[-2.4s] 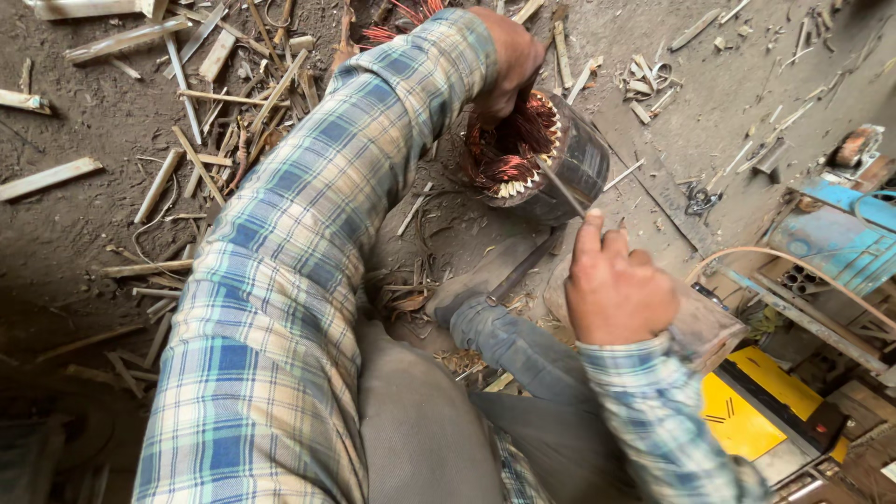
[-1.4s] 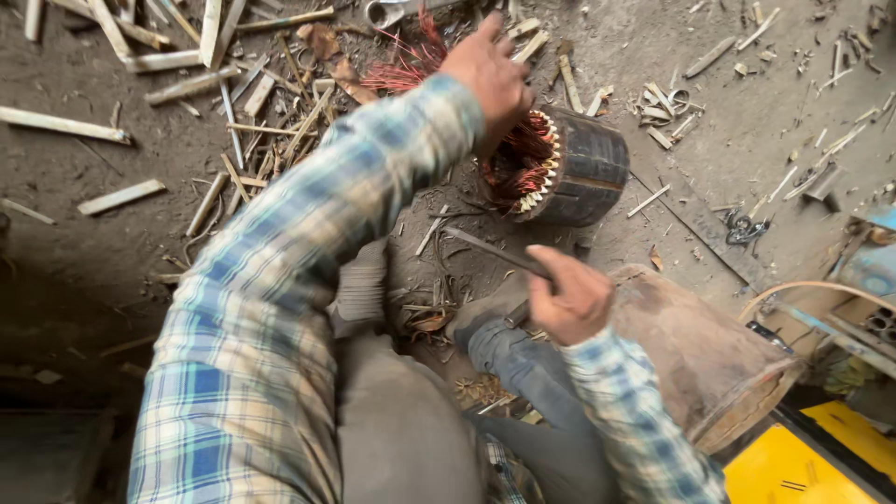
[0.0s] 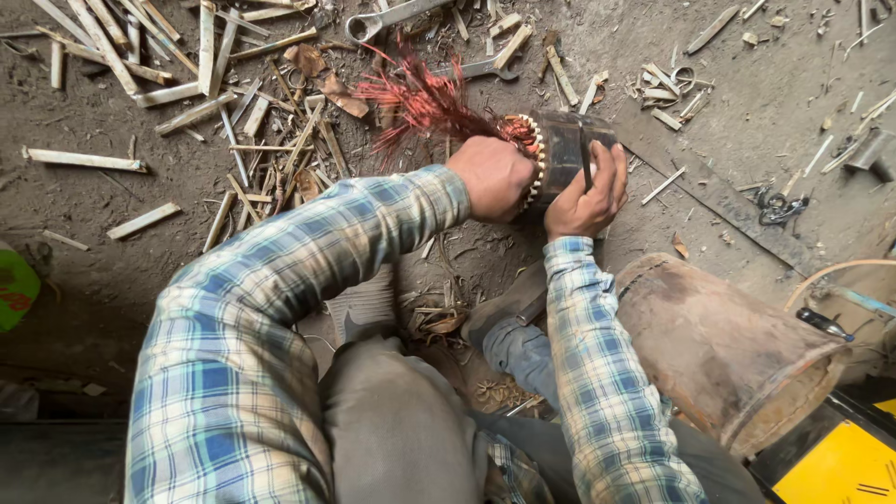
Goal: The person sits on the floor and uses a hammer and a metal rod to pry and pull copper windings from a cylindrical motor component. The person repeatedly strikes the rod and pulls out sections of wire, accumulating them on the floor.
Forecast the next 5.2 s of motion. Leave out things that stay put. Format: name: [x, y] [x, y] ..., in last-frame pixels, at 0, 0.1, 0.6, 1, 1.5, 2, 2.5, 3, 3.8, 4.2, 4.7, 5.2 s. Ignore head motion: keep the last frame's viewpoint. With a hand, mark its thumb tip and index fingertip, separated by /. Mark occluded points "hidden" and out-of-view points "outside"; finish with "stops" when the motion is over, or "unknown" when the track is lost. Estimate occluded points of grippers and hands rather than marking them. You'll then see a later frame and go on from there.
cylindrical motor stator: [563, 158] [563, 160] [564, 167] [565, 159] [552, 169] [547, 185] [553, 212] stops
thin metal rod: [585, 162] [583, 167] [571, 165] [569, 165] [570, 156] [640, 146] outside outside [792, 443] [767, 400] [701, 330] [680, 322]
left hand: [510, 200]/[505, 187] [509, 204]/[506, 190] [501, 195]/[496, 184] [554, 193]/[554, 191] [381, 176]/[399, 152] [148, 330]/[184, 346] outside [823, 434]/[806, 441] [761, 214]/[751, 190] [452, 180]/[446, 165] [501, 196]/[482, 178] [496, 221]/[486, 202]
right hand: [586, 167]/[596, 145] [588, 173]/[597, 151] [585, 173]/[592, 147] [586, 171]/[592, 150] [582, 167]/[588, 146] [608, 160]/[600, 143] outside outside [801, 396]/[787, 385] [762, 409]/[770, 390] [686, 336]/[699, 320] [659, 329]/[668, 301]

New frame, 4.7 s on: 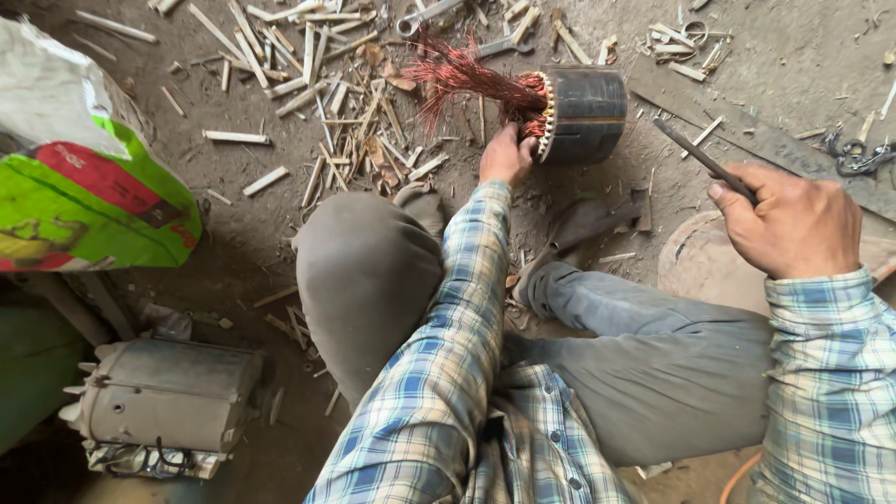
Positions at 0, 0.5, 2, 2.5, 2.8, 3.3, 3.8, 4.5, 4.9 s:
cylindrical motor stator: [578, 115] [578, 115] [578, 115] [578, 115] [578, 115] [578, 115] [578, 115] [566, 133] [560, 127]
thin metal rod: [728, 178] [715, 191] [729, 242] [734, 249] [732, 247] [732, 244] [740, 249] [606, 119] [576, 133]
bundle of copper wire: [465, 77] [465, 77] [456, 102] [459, 102] [470, 108] [481, 126] [485, 110] [471, 111] [452, 109]
left hand: [536, 133]/[519, 124] [535, 158]/[526, 146] [495, 132]/[498, 125] [507, 123]/[497, 121] [497, 153]/[500, 137] [501, 164]/[494, 170] [491, 146]/[484, 160] [510, 141]/[501, 154] [504, 120]/[506, 121]
right hand: [712, 185]/[725, 173] [693, 201]/[701, 179] [712, 248]/[712, 220] [708, 252]/[708, 223] [702, 247]/[700, 219] [708, 244]/[705, 217] [727, 251]/[720, 225] [554, 137]/[579, 142] [545, 138]/[565, 154]

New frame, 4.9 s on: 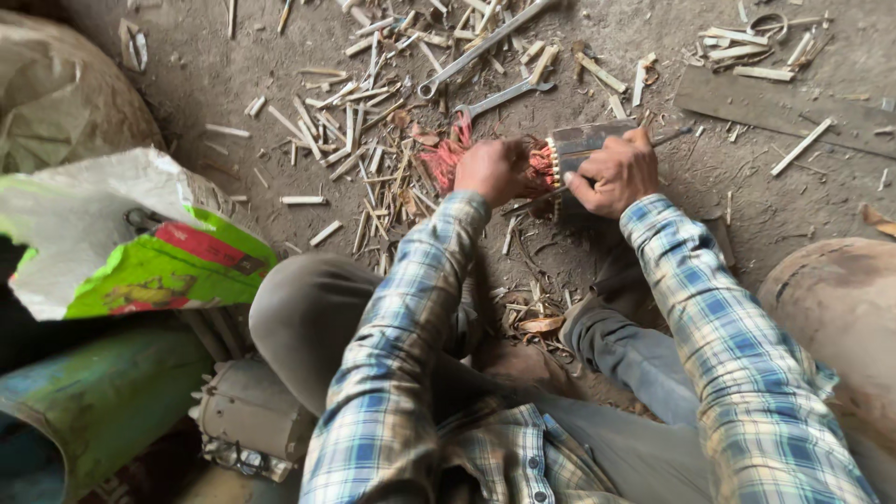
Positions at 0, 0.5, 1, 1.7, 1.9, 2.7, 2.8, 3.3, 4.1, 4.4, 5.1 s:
thin metal rod: [602, 168] [598, 178] [587, 180] [583, 194] [590, 186] [597, 142] [597, 136] [603, 135] [607, 132] [584, 125] [581, 129]
bundle of copper wire: [455, 162] [471, 176] [456, 173] stops
left hand: [522, 163]/[526, 163] [513, 190]/[515, 181] [526, 234]/[527, 229] [604, 241]/[591, 243] [622, 229]/[610, 231] [549, 180]/[555, 156] [550, 182]/[558, 160] [541, 195]/[560, 166] [550, 177]/[546, 170] [549, 184]/[541, 167] [548, 175]/[535, 159]
right hand: [565, 176]/[593, 191] [564, 203]/[581, 188] [553, 196]/[573, 189] [552, 192]/[567, 197] [558, 198]/[571, 189] [581, 184]/[582, 180] [595, 159]/[592, 157] [542, 135]/[547, 98] [560, 157]/[595, 113] [517, 200]/[512, 183] [527, 192]/[512, 183]

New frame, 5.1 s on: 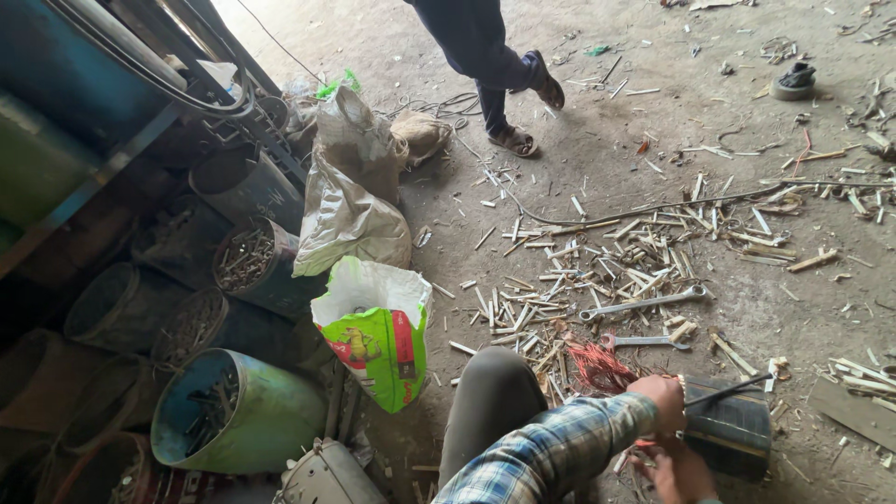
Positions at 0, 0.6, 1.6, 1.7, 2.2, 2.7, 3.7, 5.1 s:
cylindrical motor stator: [725, 424] [725, 424] [702, 422] [707, 417] [729, 418] [732, 432] stops
thin metal rod: [717, 395] [729, 395] [725, 394] [723, 394] hidden hidden [661, 391] [678, 384]
bundle of copper wire: [602, 365] [602, 365] [602, 365] [602, 365] [602, 365] [624, 377] [615, 381] [620, 371]
left hand: [680, 420]/[669, 405] [675, 409]/[685, 403] [668, 427]/[678, 406] [666, 428]/[674, 404] [675, 426]/[670, 420] [669, 433]/[669, 436] [729, 478]/[729, 482] [628, 375]/[637, 388]
right hand: [659, 418]/[646, 410] [714, 411]/[730, 418] [677, 384]/[699, 344] [689, 393]/[706, 346] [677, 382]/[698, 370] [661, 402]/[680, 391] [655, 419]/[659, 425] [672, 414]/[677, 407]

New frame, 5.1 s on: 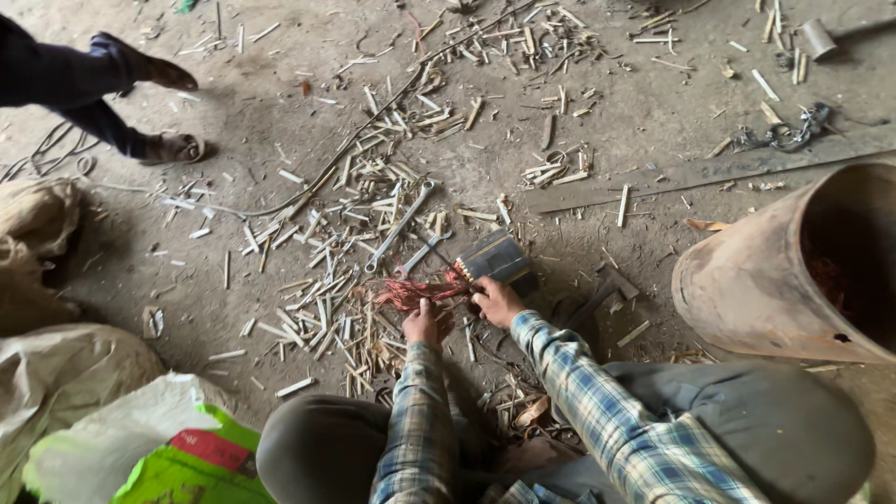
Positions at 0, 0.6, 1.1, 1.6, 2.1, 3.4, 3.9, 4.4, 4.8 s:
thin metal rod: [455, 269] [452, 277] [475, 263] [487, 267] [485, 258] [476, 257] [461, 264] hidden hidden
hammer: [591, 304] [591, 304] [591, 304] [584, 308] [592, 306] [596, 255] [503, 283] [466, 315] [607, 236]
bundle of copper wire: [416, 293] [415, 312] [405, 298] stops
left hand: [423, 291]/[436, 294] [453, 284]/[432, 271] [491, 256]/[487, 256] [497, 264]/[490, 264] [490, 262]/[488, 253] [492, 245]/[486, 267] [474, 253]/[474, 258] [462, 248]/[468, 269] [473, 247]/[474, 266]
right hand: [466, 294]/[466, 286] [479, 308]/[471, 294] [483, 303]/[469, 294] [556, 299]/[588, 285] [578, 296]/[615, 290] [565, 281]/[590, 259] [504, 316]/[514, 286] [484, 329]/[480, 290] [585, 260]/[617, 235]

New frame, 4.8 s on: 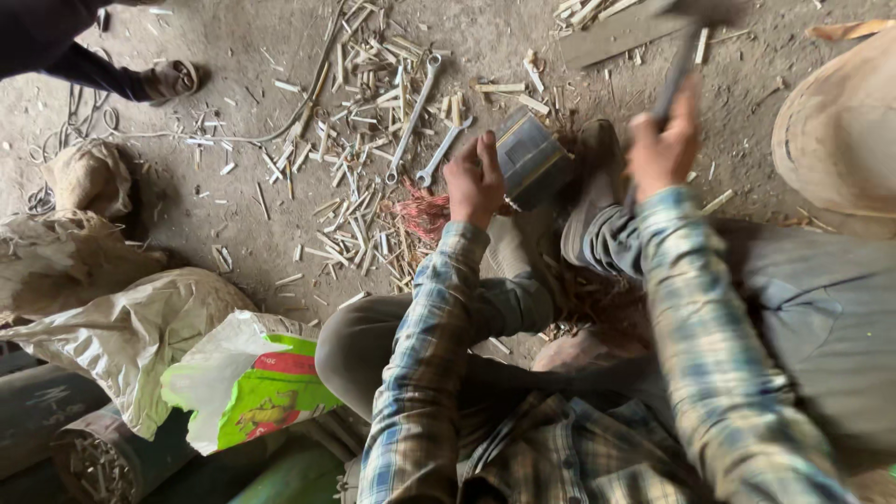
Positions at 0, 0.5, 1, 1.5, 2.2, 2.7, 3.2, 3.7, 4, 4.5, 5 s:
thin metal rod: hidden hidden hidden hidden hidden hidden hidden hidden hidden [328, 257] [382, 241]
hammer: [673, 81] [507, 202] [481, 231] [599, 119] [621, 109] [518, 156] [442, 227] [434, 267] [399, 271] [610, 126] [610, 168]
left hand: [488, 136]/[496, 158] [484, 142]/[495, 146] [463, 135]/[474, 157] [451, 125]/[462, 156] [450, 139]/[461, 170] [433, 147]/[453, 161] [393, 154]/[415, 173] [424, 166]/[430, 191] [277, 217]/[296, 253] [171, 225]/[218, 246] [270, 198]/[293, 224]
right hand: [643, 122]/[690, 75] [516, 224]/[514, 174] [490, 255]/[485, 215] [580, 154]/[619, 113] [594, 141]/[647, 109] [529, 190]/[536, 140] [459, 254]/[453, 208] [436, 282]/[421, 256] [426, 289]/[406, 249] [591, 146]/[616, 91] [535, 148]/[549, 108]

